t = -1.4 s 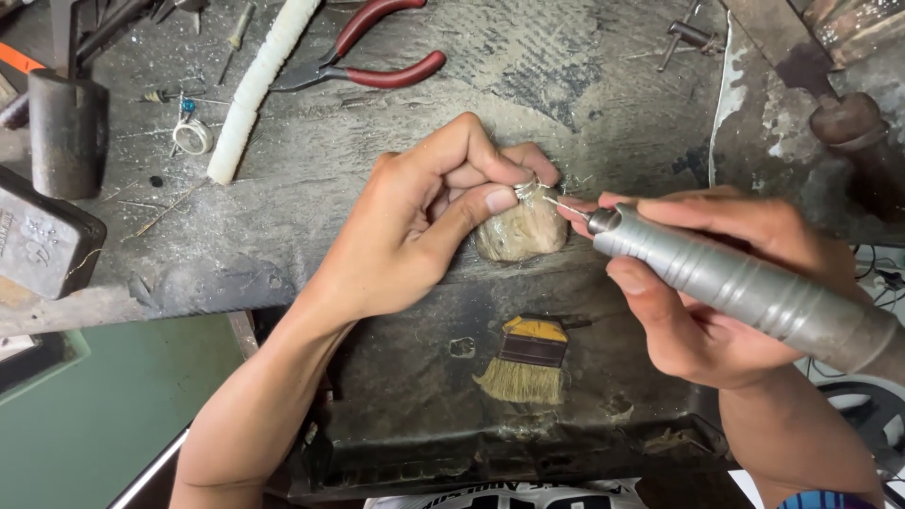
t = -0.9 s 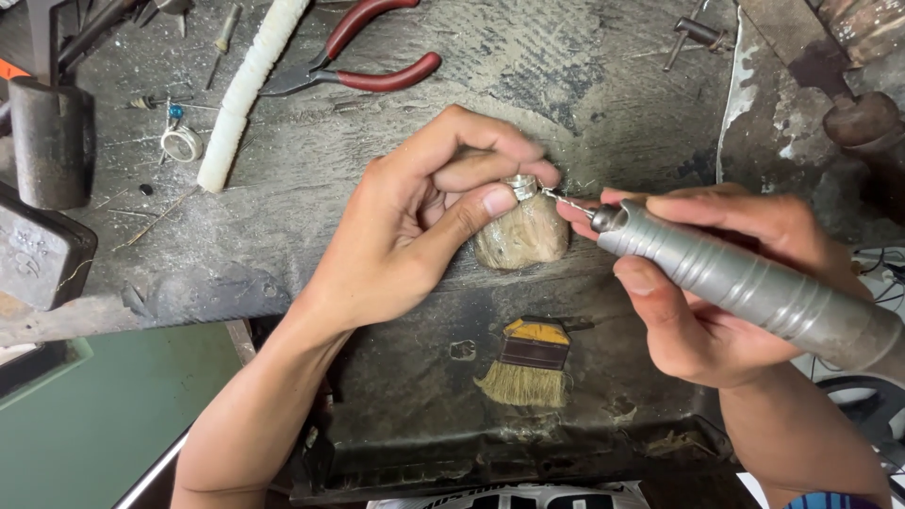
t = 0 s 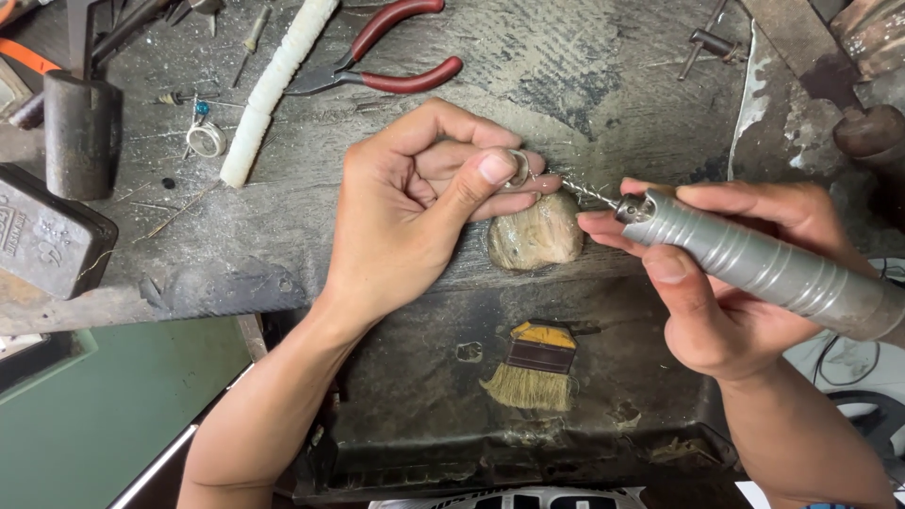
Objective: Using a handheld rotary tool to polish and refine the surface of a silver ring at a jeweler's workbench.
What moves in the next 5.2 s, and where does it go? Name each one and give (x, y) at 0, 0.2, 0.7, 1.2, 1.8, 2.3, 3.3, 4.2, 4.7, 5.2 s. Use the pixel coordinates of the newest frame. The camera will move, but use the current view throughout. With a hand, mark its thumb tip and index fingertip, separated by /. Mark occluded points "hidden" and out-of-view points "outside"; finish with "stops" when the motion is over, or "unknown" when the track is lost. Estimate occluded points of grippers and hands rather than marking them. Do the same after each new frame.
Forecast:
silver ring: (513, 168) (513, 167) (506, 167) (491, 177) (427, 240) (427, 240) hidden (504, 223) (535, 200) (532, 199)
silver rotary tool handpiece: (764, 264) (761, 261) (757, 242) (751, 245) (750, 254) (747, 259) (703, 305) (840, 221) (806, 217) (772, 233)
white wax stick: (270, 88) (270, 88) (270, 88) (270, 88) (270, 88) (270, 88) (532, 184) (346, 105) stops
left hand: (509, 162)/(512, 153) (508, 158)/(509, 149) (496, 159)/(520, 140) (496, 204)/(474, 113) (515, 365)/(510, 339) (509, 369)/(476, 308) (492, 267)/(505, 246) (520, 239)/(517, 209) (533, 210)/(560, 190) (528, 209)/(546, 184)
right hand: (653, 241)/(697, 201) (653, 236)/(698, 195) (659, 226)/(694, 175) (653, 231)/(684, 182) (654, 242)/(686, 192) (646, 249)/(680, 199) (611, 298)/(636, 248) (781, 223)/(863, 162) (766, 221)/(798, 174) (703, 230)/(731, 189)

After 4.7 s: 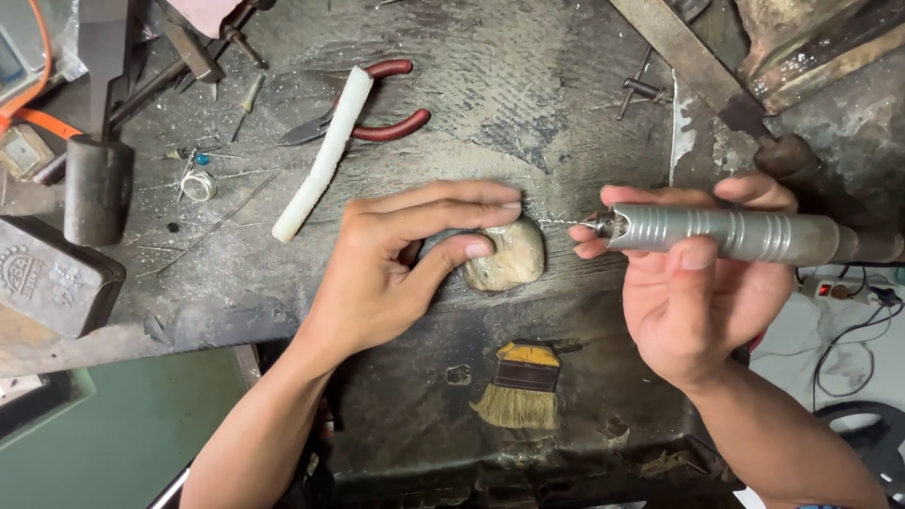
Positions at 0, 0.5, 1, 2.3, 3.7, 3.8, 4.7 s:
silver rotary tool handpiece: (724, 233) (695, 248) (697, 245) (682, 276) (679, 292) stops
left hand: (492, 238)/(515, 220) (490, 237)/(504, 215) (494, 247)/(501, 227) (496, 241)/(498, 236) (497, 234)/(478, 253) (497, 234)/(474, 255) (493, 234)/(487, 246)
right hand: (692, 238)/(715, 198) (638, 248)/(662, 212) (642, 249)/(662, 209) (625, 274)/(665, 232) (593, 279)/(651, 237) (598, 279)/(660, 235) (590, 275)/(665, 227)

